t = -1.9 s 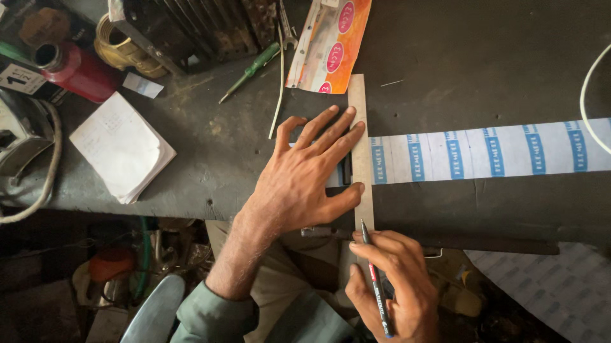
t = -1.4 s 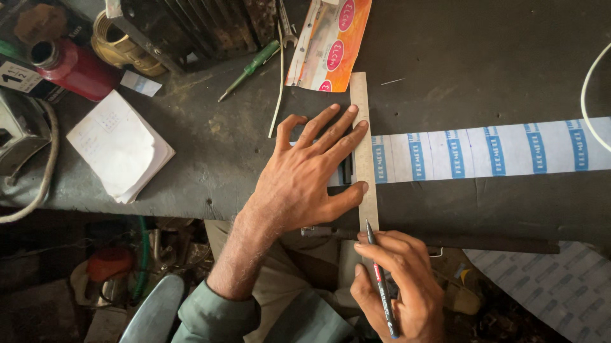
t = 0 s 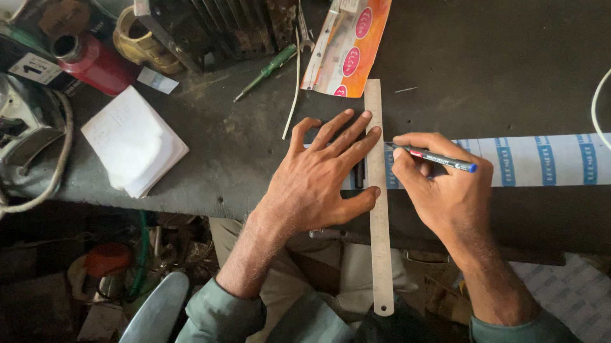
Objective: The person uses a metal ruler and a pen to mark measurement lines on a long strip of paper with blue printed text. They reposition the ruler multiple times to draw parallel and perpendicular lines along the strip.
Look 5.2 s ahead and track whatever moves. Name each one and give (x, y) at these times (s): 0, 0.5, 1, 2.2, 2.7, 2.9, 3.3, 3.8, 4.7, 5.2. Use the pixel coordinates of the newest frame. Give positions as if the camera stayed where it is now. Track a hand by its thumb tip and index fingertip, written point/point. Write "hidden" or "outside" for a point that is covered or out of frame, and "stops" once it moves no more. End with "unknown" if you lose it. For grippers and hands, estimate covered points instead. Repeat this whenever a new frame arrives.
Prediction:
metal ruler: (378, 195) (379, 197) (374, 198) (358, 201) stops
black marker pen with blue end: (432, 157) (432, 174) (402, 278) (373, 299) (374, 300) (374, 300) (374, 300) (426, 205) (411, 155) (428, 245)
left hand: (375, 194)/(373, 130) (374, 194)/(373, 132) (368, 196)/(371, 134) (350, 192)/(354, 131) stops
right hand: (397, 154)/(399, 139) (396, 169)/(397, 154) (371, 270)/(383, 235) (343, 292)/(352, 257) (343, 290)/(354, 258) (343, 291)/(354, 259) (343, 290)/(355, 259) (398, 187)/(404, 168) (381, 153)/(383, 145) (392, 235)/(390, 217)

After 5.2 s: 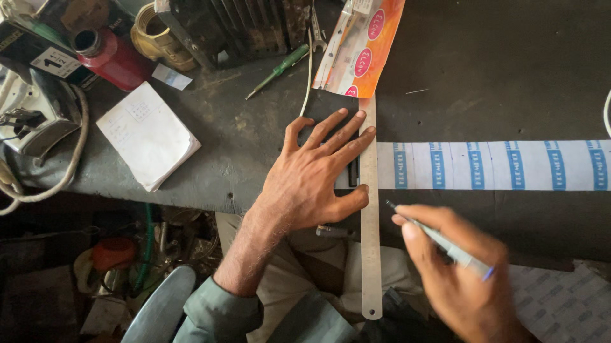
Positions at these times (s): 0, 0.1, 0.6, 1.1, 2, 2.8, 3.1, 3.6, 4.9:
metal ruler: (369, 201) (370, 202) (350, 202) (348, 200) (349, 201) (349, 200) (349, 200) (350, 201) (331, 197)
black marker pen with blue end: (441, 241) (413, 263) (366, 284) (361, 280) (385, 281) (410, 151) (408, 151) (404, 156) (358, 274)
black pen cap: (353, 171) (353, 171) (320, 165) hidden hidden hidden hidden hidden (311, 170)
left hand: (361, 190)/(367, 129) (361, 191)/(368, 129) (330, 172)/(333, 139) (346, 177)/(346, 133) (350, 176)/(349, 134) (335, 195)/(347, 130) (335, 195)/(347, 131) (335, 196)/(347, 132) (327, 187)/(328, 130)
right hand: (406, 231)/(403, 213) (385, 256)/(389, 228) (340, 287)/(347, 256) (337, 286)/(339, 252) (360, 277)/(362, 258) (380, 159)/(383, 150) (377, 160)/(381, 151) (376, 158)/(376, 144) (328, 281)/(335, 245)

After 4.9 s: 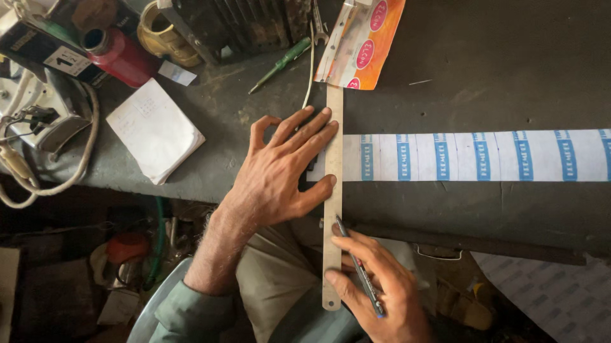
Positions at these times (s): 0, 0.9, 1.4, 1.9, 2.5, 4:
black marker pen with blue end: (360, 267) (363, 266) (365, 266) (365, 266) (395, 147) (392, 245)
right hand: (330, 273)/(338, 238) (333, 276)/(340, 240) (336, 275)/(343, 240) (335, 275)/(343, 239) (366, 151)/(366, 145) (354, 232)/(352, 208)

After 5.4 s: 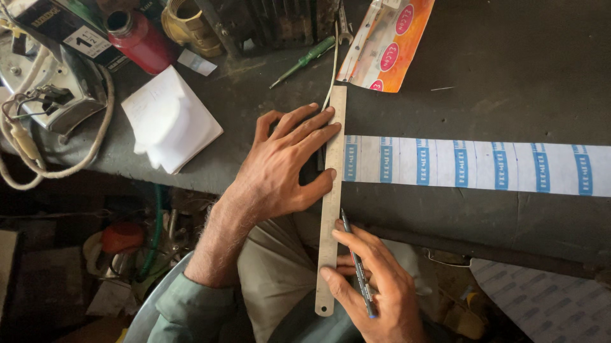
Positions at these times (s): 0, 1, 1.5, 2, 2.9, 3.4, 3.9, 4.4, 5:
metal ruler: (331, 198) (331, 198) (330, 196) (331, 196) (331, 207) (458, 220) (481, 204) (451, 199) (481, 144)
black marker pen with blue end: (358, 264) (395, 132) (391, 130) (385, 140) (365, 291) (480, 330) (513, 299) (565, 305) (606, 204)
black pen cap: (321, 159) (321, 159) (321, 159) (321, 159) (305, 134) (296, 120) (285, 125) (286, 134) hidden
left hand: (329, 176)/(334, 125) (330, 175)/(332, 123) (329, 175)/(333, 123) (329, 175)/(331, 123) (299, 147)/(311, 120) (302, 127)/(301, 106) (300, 133)/(304, 100) (299, 149)/(289, 125) (330, 199)/(318, 170)
right hand: (326, 269)/(339, 230) (365, 139)/(367, 132) (359, 141)/(361, 134) (355, 140)/(357, 129) (333, 300)/(348, 264) (447, 328)/(472, 318) (481, 295)/(495, 275) (533, 290)/(550, 276) (588, 190)/(589, 183)

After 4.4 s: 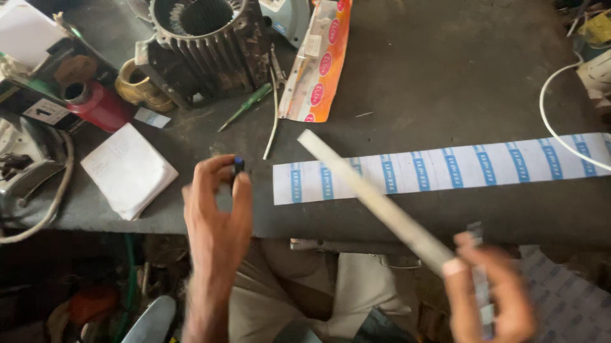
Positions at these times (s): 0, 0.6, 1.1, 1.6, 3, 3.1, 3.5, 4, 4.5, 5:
metal ruler: (382, 207) (402, 158) (402, 153) (376, 167) (382, 184) (381, 185) (381, 181) (390, 183) (391, 192) (387, 190)
black marker pen with blue end: (481, 281) (498, 192) (496, 191) (458, 208) (449, 205) (447, 205) (494, 204) (515, 220) (492, 192) (459, 189)
left hand: (242, 180)/(230, 161) (273, 219)/(261, 196) (295, 217)/(282, 198) (303, 218)/(287, 188) (303, 218)/(293, 195) (303, 220)/(293, 196) (300, 222)/(292, 197) (305, 220)/(297, 196) (306, 221)/(293, 207) (304, 219)/(290, 205)
right hand: (456, 273)/(466, 258) (484, 183)/(484, 178) (481, 180)/(477, 170) (444, 201)/(439, 183) (428, 193)/(437, 191) (426, 192)/(434, 189) (482, 184)/(494, 177) (500, 183)/(500, 178) (473, 175)/(463, 173) (441, 179)/(431, 170)

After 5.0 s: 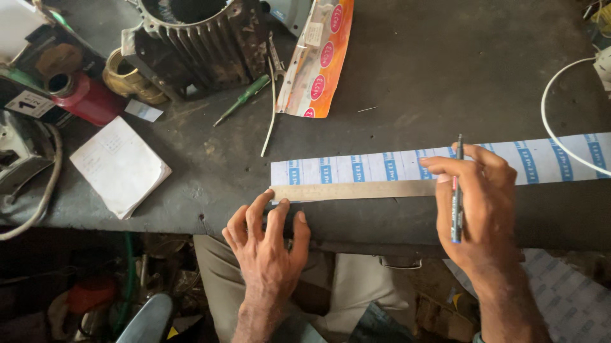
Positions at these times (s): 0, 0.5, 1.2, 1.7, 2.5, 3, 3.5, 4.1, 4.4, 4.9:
metal ruler: (384, 190) (379, 190) (375, 190) (370, 191) (365, 192) (367, 191) (364, 194) (350, 179) stops
black marker pen with blue end: (458, 191) (420, 186) (378, 183) (356, 184) (310, 189) (281, 195) (231, 53) (261, 30) stops
left hand: (299, 220)/(285, 204) (298, 219)/(286, 205) (298, 219)/(286, 205) (297, 218)/(283, 205) (295, 219)/(280, 204) (293, 220)/(279, 206) (292, 222)/(278, 209) outside outside outside
right hand: (440, 179)/(430, 170) (400, 176)/(391, 168) (365, 181)/(358, 169) (345, 184)/(332, 169) (300, 189)/(287, 176) (274, 200)/(257, 183) (210, 31)/(192, 4) (243, 8)/outside (248, 7)/outside (244, 15)/outside

